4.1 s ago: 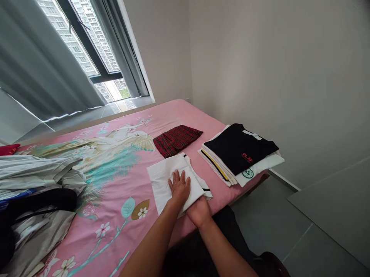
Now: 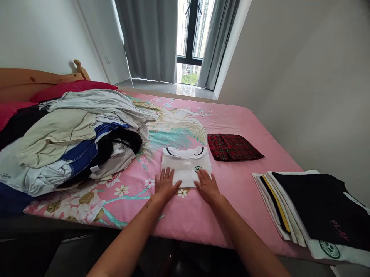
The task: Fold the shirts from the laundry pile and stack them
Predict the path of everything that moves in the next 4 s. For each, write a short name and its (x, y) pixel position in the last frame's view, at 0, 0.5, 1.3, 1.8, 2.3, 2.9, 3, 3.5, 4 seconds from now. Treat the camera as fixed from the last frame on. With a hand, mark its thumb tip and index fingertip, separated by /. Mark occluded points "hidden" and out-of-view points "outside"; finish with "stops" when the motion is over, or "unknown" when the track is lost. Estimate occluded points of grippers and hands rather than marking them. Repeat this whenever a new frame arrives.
left hand: (179, 181)/(175, 170) (164, 159)/(165, 162) (181, 168)/(181, 161) (185, 160)/(181, 152) (180, 158)/(174, 149) (165, 151)/(165, 154) stops
right hand: (197, 181)/(198, 171) (198, 177)/(196, 171) (194, 167)/(195, 159) (193, 157)/(195, 152) (196, 157)/(200, 152) (208, 153)/(207, 154) (208, 152)/(207, 153) (204, 154)/(205, 154) (204, 153)/(206, 154)

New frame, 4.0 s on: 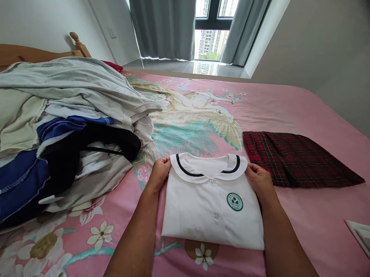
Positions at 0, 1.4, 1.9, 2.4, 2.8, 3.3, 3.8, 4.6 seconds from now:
left hand: (177, 158)/(175, 164) (179, 171)/(173, 174) (198, 167)/(198, 154) (167, 156)/(168, 157) (174, 162)/(172, 167) (177, 160)/(172, 166) (176, 161)/(172, 166) (178, 162)/(171, 163)
right hand: (241, 166)/(241, 165) (246, 171)/(250, 183) (237, 167)/(237, 155) (241, 165)/(242, 157) (243, 167)/(242, 160) (251, 165)/(249, 172) (245, 168)/(245, 173) (246, 169)/(250, 170)

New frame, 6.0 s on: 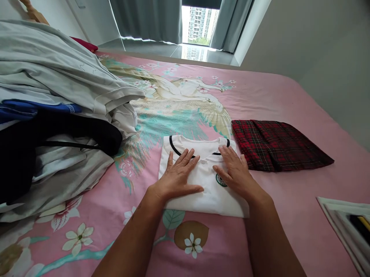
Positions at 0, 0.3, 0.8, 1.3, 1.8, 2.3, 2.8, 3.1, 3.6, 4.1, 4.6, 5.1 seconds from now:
white collared shirt with green badge: (202, 175) (202, 175) (202, 175) (200, 177) (197, 164) stops
left hand: (203, 191)/(201, 158) (204, 194)/(204, 163) (183, 163)/(174, 146) (172, 160)/(169, 164) (167, 148)/(165, 135) (172, 152)/(175, 151) (177, 159)/(166, 145) (176, 160)/(165, 144) (176, 199)/(175, 177) (160, 193)/(167, 177) outside outside/(201, 263)
right hand: (213, 167)/(215, 149) (213, 172)/(209, 155) (214, 165)/(218, 150) (233, 160)/(236, 164) (239, 151)/(240, 138) (226, 162)/(222, 160) (209, 165)/(220, 151) (208, 166)/(220, 151) (217, 190)/(219, 172) (238, 201)/(229, 184) outside outside

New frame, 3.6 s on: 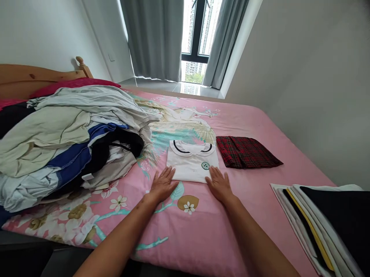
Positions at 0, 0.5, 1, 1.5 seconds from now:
left hand: (180, 182)/(179, 169) (169, 179)/(173, 170) (124, 271)/(129, 249) (192, 223)/(194, 202)
right hand: (205, 177)/(207, 168) (219, 184)/(213, 174) outside/(248, 265) (201, 232)/(199, 210)

